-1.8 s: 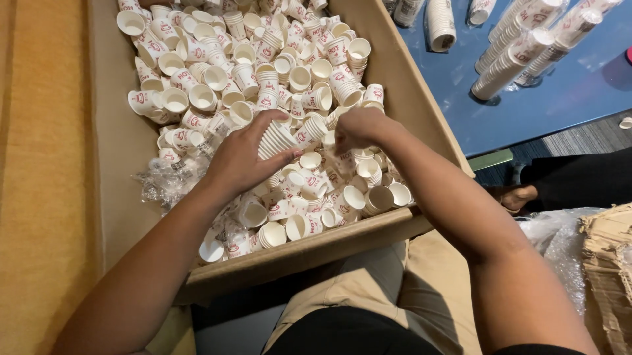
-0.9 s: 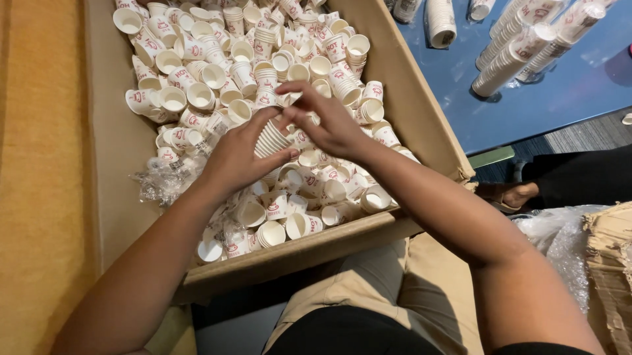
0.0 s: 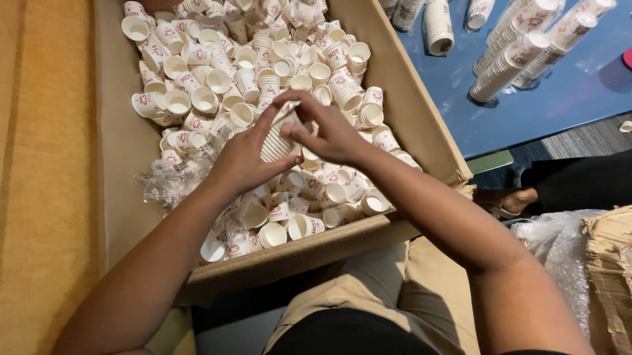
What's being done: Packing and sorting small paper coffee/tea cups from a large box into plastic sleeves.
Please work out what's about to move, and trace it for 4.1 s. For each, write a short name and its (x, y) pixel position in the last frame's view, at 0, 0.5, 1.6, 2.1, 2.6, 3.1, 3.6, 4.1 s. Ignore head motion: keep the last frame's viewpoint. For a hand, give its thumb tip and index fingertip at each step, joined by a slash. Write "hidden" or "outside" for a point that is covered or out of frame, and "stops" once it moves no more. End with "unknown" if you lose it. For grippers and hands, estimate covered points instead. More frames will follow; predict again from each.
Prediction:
left hand: (302, 159)/(280, 96) (297, 159)/(284, 117) (299, 162)/(289, 117) (295, 162)/(287, 111) (296, 161)/(284, 113) (300, 161)/(282, 100) (297, 164)/(290, 114) (297, 167)/(289, 116)
right hand: (285, 130)/(280, 101) (309, 136)/(295, 105) (325, 111)/(343, 73) (295, 106)/(293, 66) (314, 138)/(304, 102) (310, 87)/(322, 56) (330, 164)/(319, 145) (323, 132)/(332, 100)

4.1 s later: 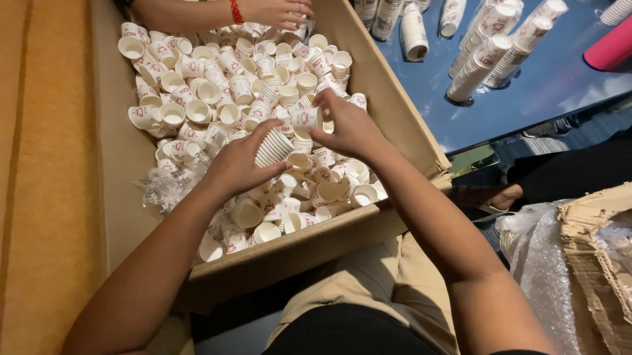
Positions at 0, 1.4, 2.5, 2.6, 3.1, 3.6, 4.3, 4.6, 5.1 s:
tall stack of paper cups: (273, 149) (255, 147) (258, 156) (257, 157) (271, 163) (268, 149) (258, 139) (260, 139) (263, 146)
white paper cup with red print: hidden (295, 123) (276, 135) (276, 137) (287, 150) hidden hidden hidden hidden
left hand: (289, 167)/(279, 121) (267, 163)/(259, 112) (275, 173)/(262, 112) (275, 175)/(262, 113) (280, 184)/(273, 123) (277, 168)/(268, 109) (274, 155)/(260, 106) (275, 158)/(264, 108) (278, 170)/(264, 109)
right hand: (311, 134)/(317, 104) (295, 139)/(302, 127) (308, 153)/(307, 153) (310, 154)/(305, 151) (287, 117)/(276, 129) (285, 147)/(271, 135) (300, 208)/(280, 189) (310, 206)/(306, 200) (275, 125)/(279, 132)

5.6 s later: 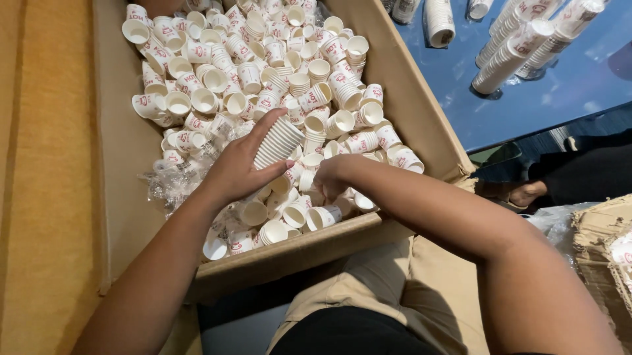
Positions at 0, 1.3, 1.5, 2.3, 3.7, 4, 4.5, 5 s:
tall stack of paper cups: (278, 144) (269, 137) (271, 141) (279, 144) (274, 146) (274, 145) (259, 169) (404, 59)
left hand: (292, 165)/(283, 108) (287, 155)/(267, 98) (289, 161)/(273, 104) (294, 170)/(282, 113) (288, 167)/(278, 114) (290, 164)/(277, 116) (256, 128)/(263, 111) (215, 119)/(251, 110)
right hand: (329, 205)/(324, 195) (309, 190)/(297, 181) (305, 141)/(311, 115) (296, 138)/(305, 132) (324, 174)/(300, 150) (306, 109)/(310, 83) (284, 208)/(245, 134) (400, 82)/(384, 47)

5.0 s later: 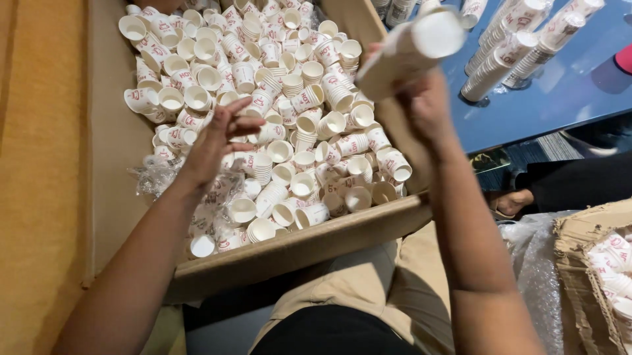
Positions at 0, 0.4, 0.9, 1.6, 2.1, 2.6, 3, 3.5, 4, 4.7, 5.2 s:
tall stack of paper cups: (407, 57) (479, 102) (480, 117) (480, 117) (480, 117) (480, 117) (480, 117) (480, 117) (480, 117) (480, 117) (477, 128)
clear plastic sleeve: hidden (196, 180) (213, 169) (353, 125) (345, 116) (331, 119) (407, 172) (468, 79) (507, 50) (506, 86) (469, 120)
left hand: (217, 106)/(252, 101) (128, 165)/(116, 153) (211, 199)/(209, 188) (288, 138)/(307, 128) (254, 106)/(242, 143) (272, 115)/(290, 117) (395, 122)/(403, 120) (486, 63)/(490, 53) (487, 71)/(483, 61) (468, 107)/(473, 96) (440, 134)/(447, 128)
right hand: (400, 81)/(387, 47) (461, 122)/(482, 106) (474, 177)/(495, 166) (405, 121)/(400, 117) (421, 128)/(429, 119) (418, 130)/(409, 129) (429, 132)/(430, 118) (533, 88)/(534, 84) (522, 85)/(530, 82) (494, 111)/(502, 103) (478, 142)/(485, 129)

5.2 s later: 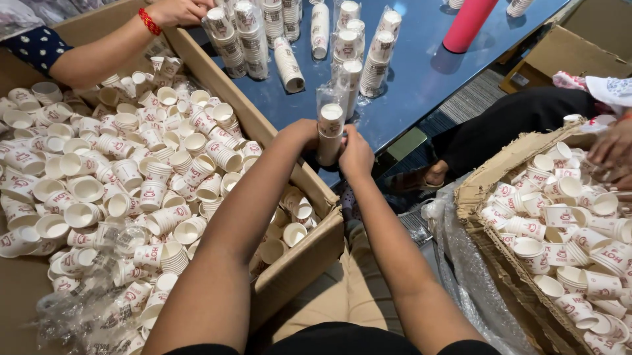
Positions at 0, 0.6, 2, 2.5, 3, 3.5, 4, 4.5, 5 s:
tall stack of paper cups: (330, 134) (357, 167) (342, 207) (319, 218) (316, 233) (320, 221) (364, 132) (353, 79) (348, 65)
clear plastic sleeve: (331, 126) (360, 174) (325, 221) (318, 226) (313, 241) (319, 223) (365, 129) (353, 77) (348, 65)
left hand: (318, 145)/(323, 137) (337, 134)/(342, 135) (343, 219)/(355, 172) (336, 183)/(326, 161) (338, 196)/(345, 165) (309, 149)/(318, 164) (251, 214)/(252, 188) (233, 253)/(227, 218) (234, 256)/(231, 225)
right hand: (344, 142)/(344, 130) (351, 124)/(352, 120) (350, 136)/(353, 159) (351, 159)/(346, 155) (343, 166)/(346, 164) (295, 222)/(327, 189) (347, 141)/(369, 119) (341, 104)/(369, 89) (326, 118)/(333, 114)

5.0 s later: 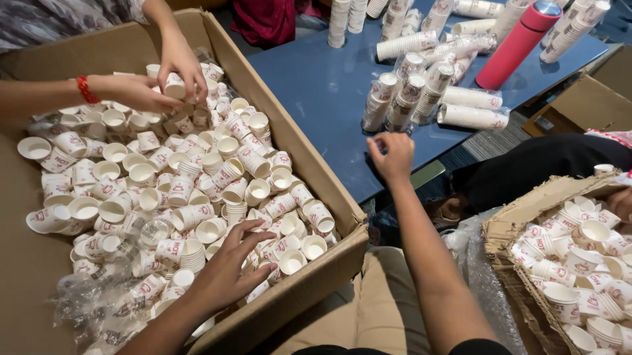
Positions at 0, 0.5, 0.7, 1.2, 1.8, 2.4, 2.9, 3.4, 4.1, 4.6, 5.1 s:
short stack of paper cups: hidden hidden hidden hidden hidden (172, 242) (183, 209) (154, 222) (137, 205) (172, 228) (145, 216)
left hand: (274, 268)/(274, 236) (272, 272)/(271, 238) (270, 277)/(270, 245) (174, 260)/(169, 227) (161, 278)/(142, 242) (164, 274)/(163, 231) (195, 243)/(176, 197) (183, 236)/(151, 187) (166, 213)/(137, 193) (192, 235)/(173, 206) (176, 218)/(146, 201)
right hand: (368, 141)/(376, 138) (360, 122)/(372, 106) (360, 121)/(371, 108) (352, 113)/(353, 112) (245, 183)/(239, 148) (241, 209)/(223, 195) (214, 202)/(182, 191) (153, 208)/(134, 182) (200, 186)/(183, 183) (168, 223)/(166, 189) (208, 234)/(200, 225)

